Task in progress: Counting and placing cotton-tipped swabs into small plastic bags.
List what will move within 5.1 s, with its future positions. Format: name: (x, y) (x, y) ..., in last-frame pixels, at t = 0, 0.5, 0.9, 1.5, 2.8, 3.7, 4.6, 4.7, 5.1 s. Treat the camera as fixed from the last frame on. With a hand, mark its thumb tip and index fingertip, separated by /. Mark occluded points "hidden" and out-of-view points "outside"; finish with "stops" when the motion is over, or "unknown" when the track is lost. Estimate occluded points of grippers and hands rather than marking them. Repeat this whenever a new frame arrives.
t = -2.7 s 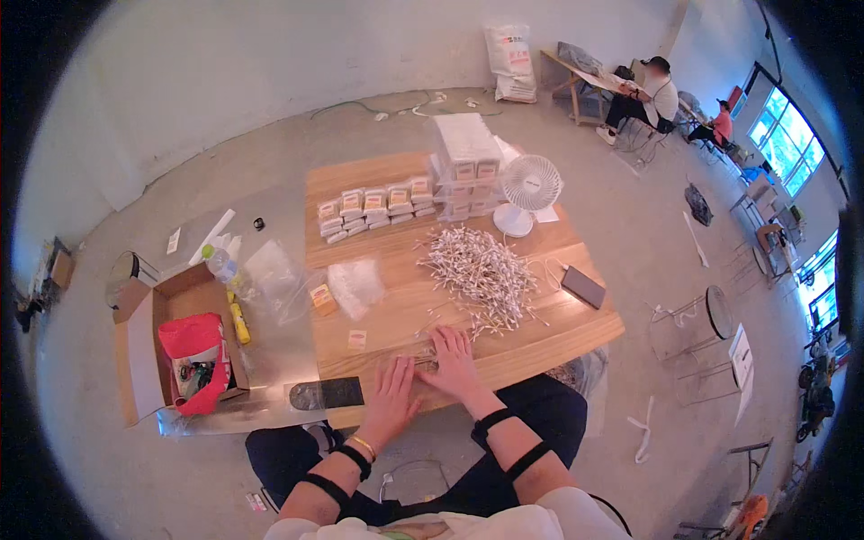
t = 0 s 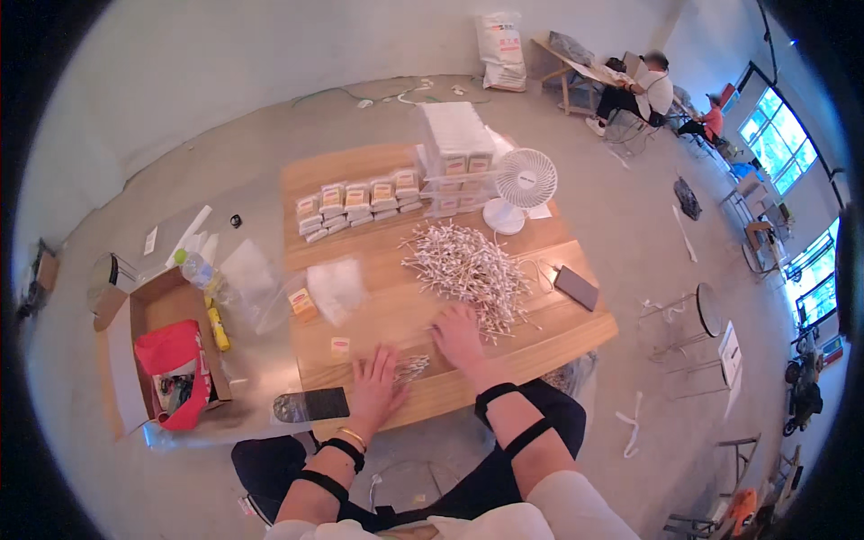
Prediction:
bunch of cotton swabs: (412, 366) (408, 361) (409, 361) (408, 360) (398, 355) (401, 362) (391, 350) stops
left hand: (406, 389)/(393, 352) (410, 382)/(393, 342) (409, 381)/(392, 344) (409, 380)/(389, 344) (413, 371)/(391, 329) (423, 385)/(389, 345) (424, 383)/(391, 342) (424, 387)/(392, 347) (428, 409)/(398, 371)
right hand: (432, 333)/(434, 323) (423, 353)/(418, 336) (417, 338)/(413, 330) (421, 342)/(422, 336) (431, 352)/(433, 335) stops

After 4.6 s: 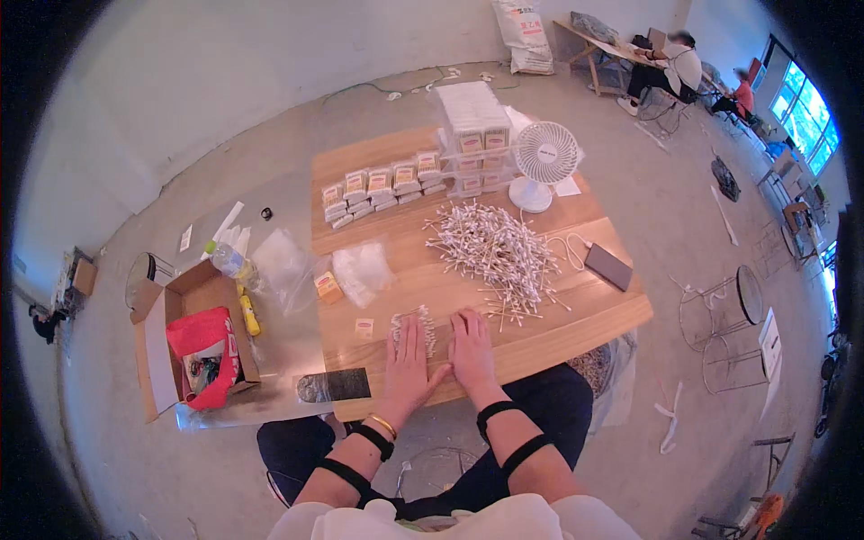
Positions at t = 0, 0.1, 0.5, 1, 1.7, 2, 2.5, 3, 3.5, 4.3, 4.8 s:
left hand: (449, 365)/(416, 323) (449, 370)/(417, 328) (453, 392)/(423, 353) (448, 372)/(418, 330) (447, 364)/(418, 324) (447, 359)/(418, 321) (438, 327)/(404, 294) (428, 329)/(404, 288) (430, 324)/(406, 287) (433, 337)/(410, 300) (401, 331)/(378, 300)

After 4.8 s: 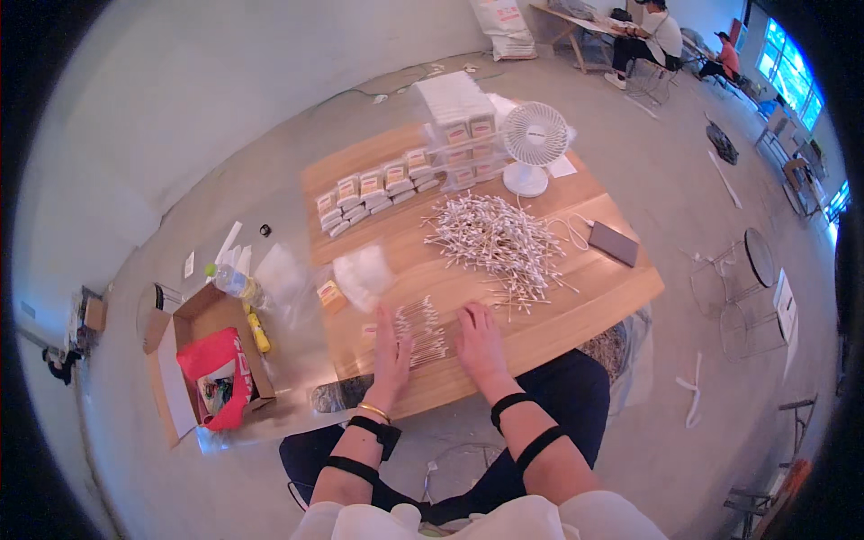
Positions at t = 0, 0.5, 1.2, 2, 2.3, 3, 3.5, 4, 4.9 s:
bunch of cotton swabs: (421, 333) (425, 328) (422, 329) (421, 324) (420, 323) (422, 332) (424, 333) (426, 336) (439, 355)
right hand: (460, 334)/(461, 311) (452, 301)/(448, 287) (444, 324)/(439, 306) (468, 334)/(466, 315) (468, 334)/(466, 315) (466, 334)/(465, 313) (449, 343)/(443, 331) (443, 342)/(434, 332) (452, 344)/(442, 325)

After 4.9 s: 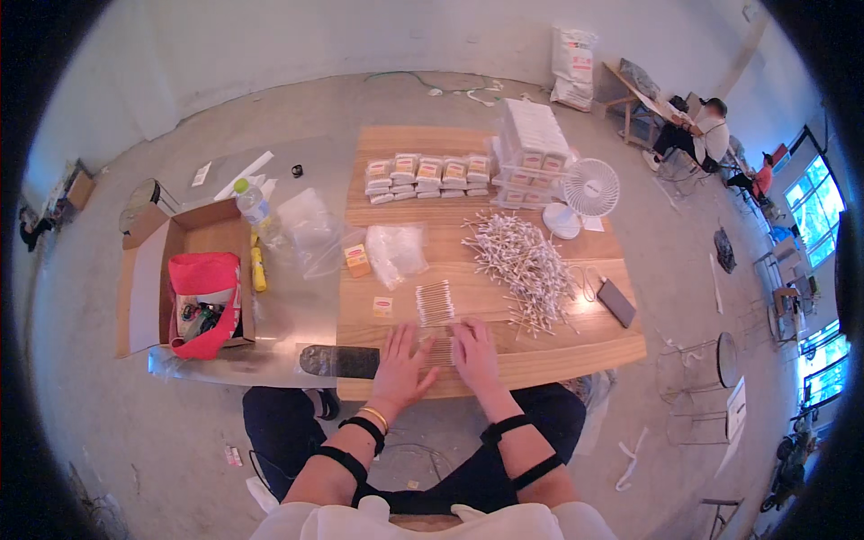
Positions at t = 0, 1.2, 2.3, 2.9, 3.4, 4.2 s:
left hand: (437, 369)/(430, 335) (418, 392)/(403, 351) (436, 374)/(420, 337) (433, 373)/(405, 333) (414, 387)/(408, 362) (411, 388)/(409, 362)
right hand: (453, 344)/(451, 323) (423, 369)/(443, 331) (428, 374)/(447, 335) (426, 373)/(443, 336) (418, 375)/(442, 336) (417, 373)/(441, 334)

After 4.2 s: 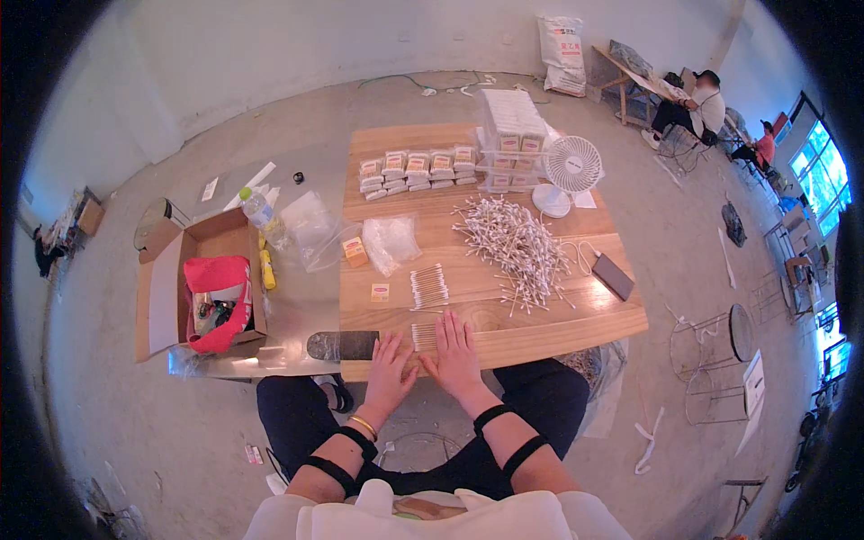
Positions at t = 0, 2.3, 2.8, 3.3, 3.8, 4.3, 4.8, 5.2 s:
bunch of cotton swabs: (425, 336) (429, 332) (424, 337) (424, 338) (398, 342) (400, 340) (402, 341) (386, 342)
small orange and white label card: (381, 292) (381, 292) (381, 292) (350, 298) (388, 341) (396, 337) (400, 338) (382, 340)
left hand: (415, 371)/(411, 345) (439, 346)/(426, 317) (420, 336)/(400, 305) (346, 300)/(328, 297) (381, 337)/(378, 331) (395, 341)/(382, 324) (405, 360)/(393, 324) (347, 351)/(329, 332)
right hand: (420, 356)/(440, 317) (423, 354)/(439, 318) (421, 355)/(437, 318) (417, 357)/(438, 320) (390, 360)/(410, 322) (394, 359)/(413, 322) (399, 360)/(407, 323) (383, 359)/(395, 324)

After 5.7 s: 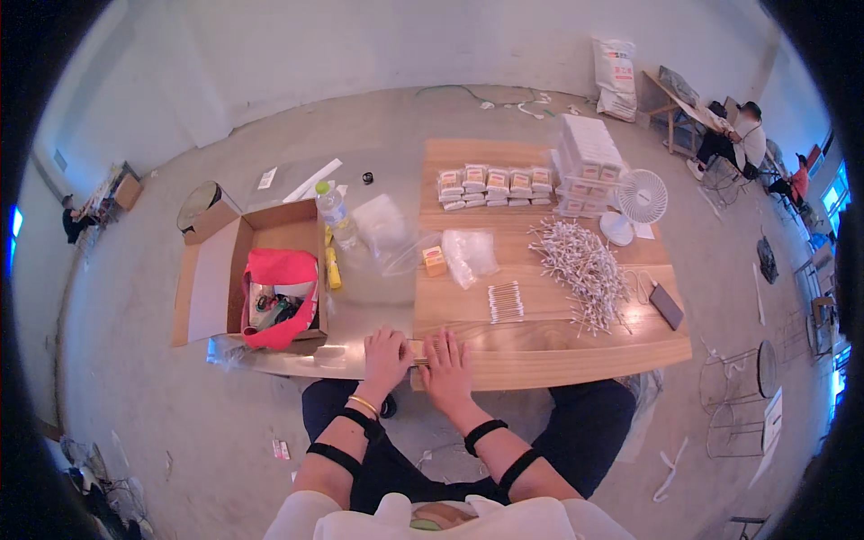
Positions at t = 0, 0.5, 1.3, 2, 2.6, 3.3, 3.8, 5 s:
bunch of cotton swabs: (420, 354) (411, 354) (404, 353) stops
bunch of cotton swabs: (505, 302) (505, 302) (503, 303) (502, 304) (498, 337) (504, 343) (493, 345) (487, 344)
small orange and white label card: (417, 351) (404, 351) stops
left hand: (409, 351)/(403, 347) (373, 331)/(372, 342) (396, 336)/(382, 323) (510, 342)/(498, 305) (502, 371)/(490, 331) (507, 362)/(497, 323) (489, 360)/(471, 321) (472, 380)/(470, 354)
right hand: (419, 369)/(428, 336) (409, 372)/(435, 333) (495, 330)/(499, 309) (511, 319)/(506, 300) (506, 326)/(505, 315) (516, 353)/(524, 330) (486, 366)/(512, 330) (482, 360)/(502, 326)

